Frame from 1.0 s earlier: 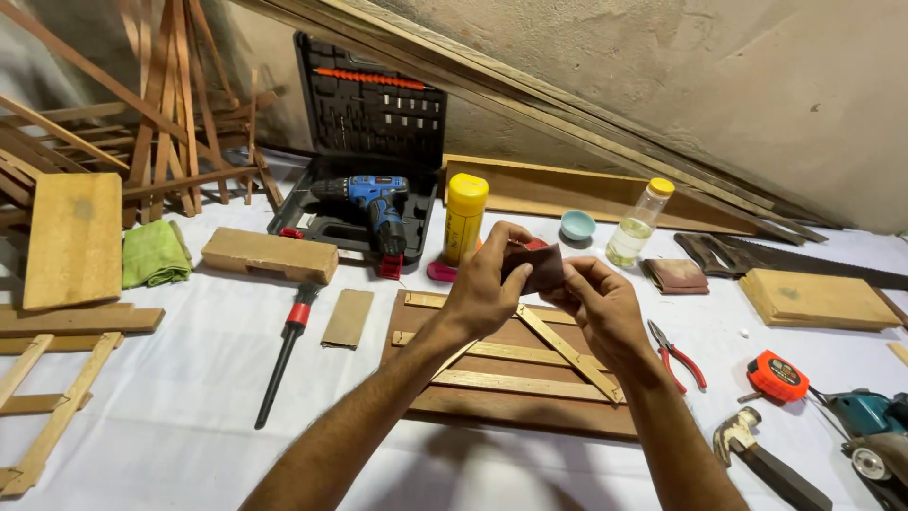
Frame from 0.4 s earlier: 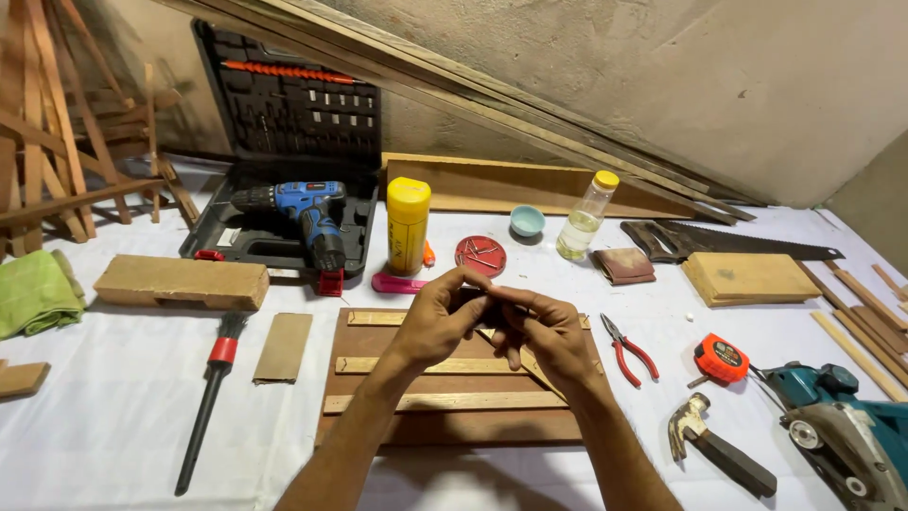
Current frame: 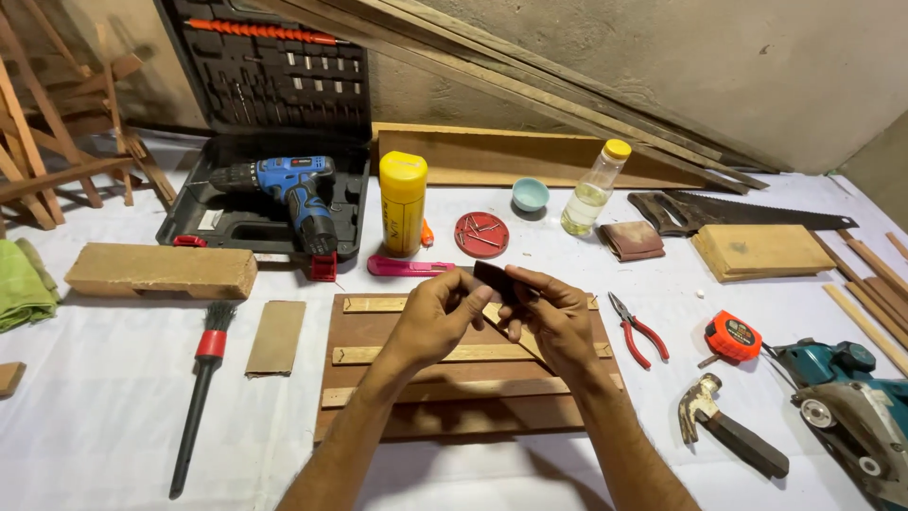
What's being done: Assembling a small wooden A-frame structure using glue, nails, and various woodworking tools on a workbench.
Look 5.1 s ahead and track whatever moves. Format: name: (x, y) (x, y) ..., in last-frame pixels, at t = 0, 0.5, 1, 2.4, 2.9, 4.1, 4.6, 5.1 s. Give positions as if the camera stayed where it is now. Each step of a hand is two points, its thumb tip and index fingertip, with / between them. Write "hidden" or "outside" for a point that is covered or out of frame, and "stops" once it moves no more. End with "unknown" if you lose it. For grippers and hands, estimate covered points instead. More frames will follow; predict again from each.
dark brown folded sandpaper piece: (498, 282) (493, 283) (513, 287) (504, 301) hidden (426, 379) (504, 372) (624, 297)
left hand: (486, 292)/(481, 296) (469, 288)/(458, 297) (500, 296)/(489, 307) (497, 305)/(497, 297) (414, 409)/(426, 394) (411, 405)/(421, 386) (492, 398)/(504, 378) (484, 307)/(482, 294)
right hand: (524, 290)/(510, 269) (497, 300)/(493, 263) (548, 271)/(518, 291) (524, 288)/(504, 296) (465, 416)/(434, 390) (462, 403)/(426, 387) (542, 409)/(511, 380) (646, 310)/(635, 288)

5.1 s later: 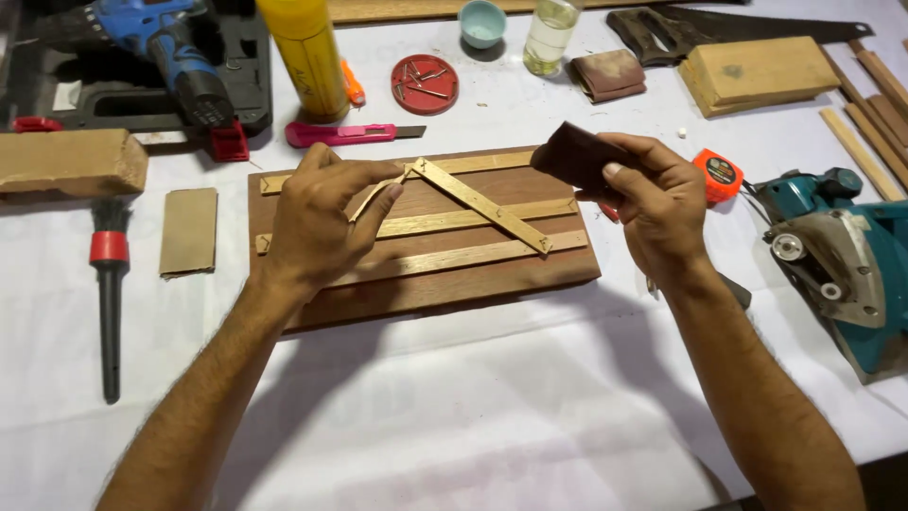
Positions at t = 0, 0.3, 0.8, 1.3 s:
dark brown folded sandpaper piece: (579, 158) (520, 164) (432, 175) (358, 183)
left hand: (402, 192)/(400, 175) (350, 195)/(343, 180) (344, 228)/(344, 201) (367, 268)/(352, 196)
right hand: (605, 171)/(593, 145) (556, 163)/(539, 144) (386, 237)/(344, 216) (402, 224)/(359, 199)

